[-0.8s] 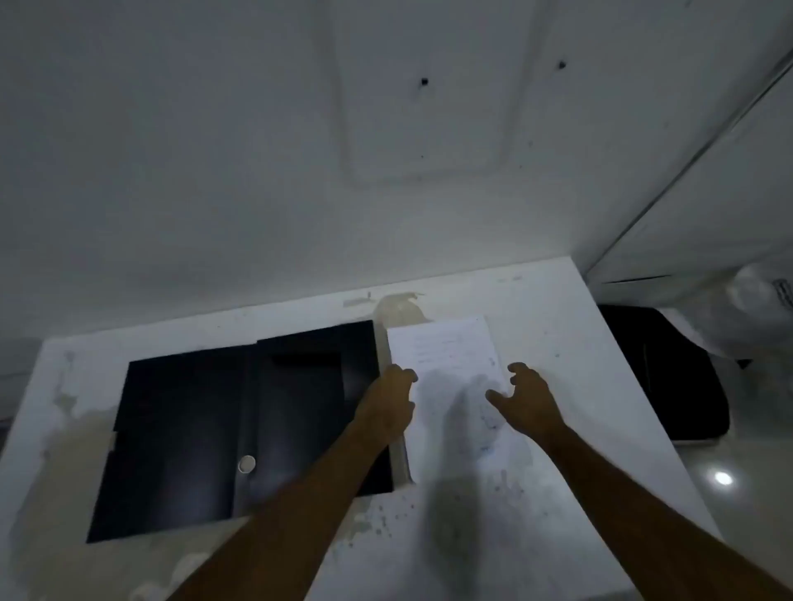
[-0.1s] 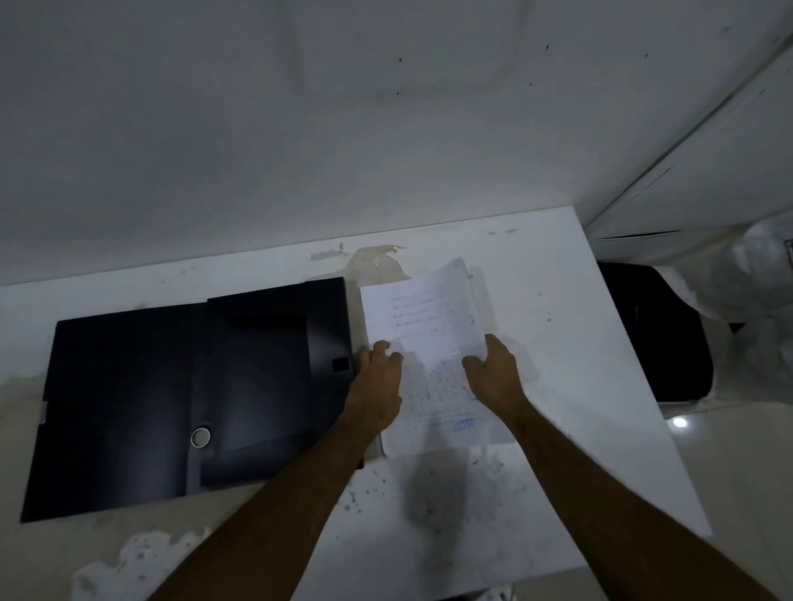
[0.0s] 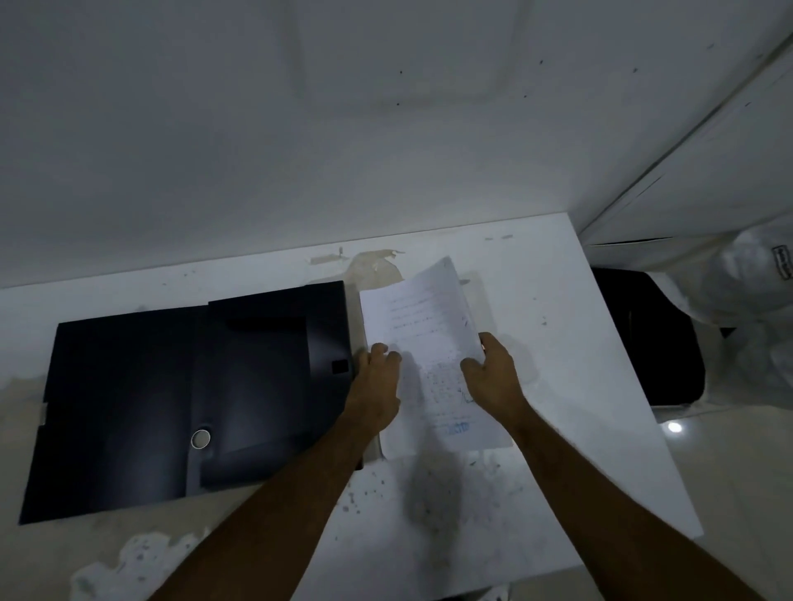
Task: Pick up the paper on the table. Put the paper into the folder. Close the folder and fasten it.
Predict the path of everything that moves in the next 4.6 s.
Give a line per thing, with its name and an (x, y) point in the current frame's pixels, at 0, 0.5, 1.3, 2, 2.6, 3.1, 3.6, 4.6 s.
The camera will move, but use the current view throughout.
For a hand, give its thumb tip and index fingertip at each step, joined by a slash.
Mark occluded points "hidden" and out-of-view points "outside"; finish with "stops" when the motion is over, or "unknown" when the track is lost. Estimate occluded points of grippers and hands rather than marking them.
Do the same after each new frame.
white handwritten paper: (431, 359) (392, 325) (110, 403) (158, 396) (250, 386) (275, 378) (269, 378) (263, 382)
black folder: (202, 401) (202, 401) (214, 396) (243, 391) (185, 381) (194, 394) (195, 372) (209, 392)
left hand: (402, 400)/(397, 355) (345, 331)/(353, 312) (64, 411)/(75, 395) (121, 398)/(128, 388) (220, 393)/(228, 384) (247, 386)/(247, 382) (237, 395)/(200, 376) (107, 428)/(28, 432)
right hand: (461, 358)/(461, 348) (440, 324)/(436, 301) (307, 412)/(332, 362) (306, 414)/(331, 363) (305, 415)/(328, 361) (302, 407)/(335, 352) stops

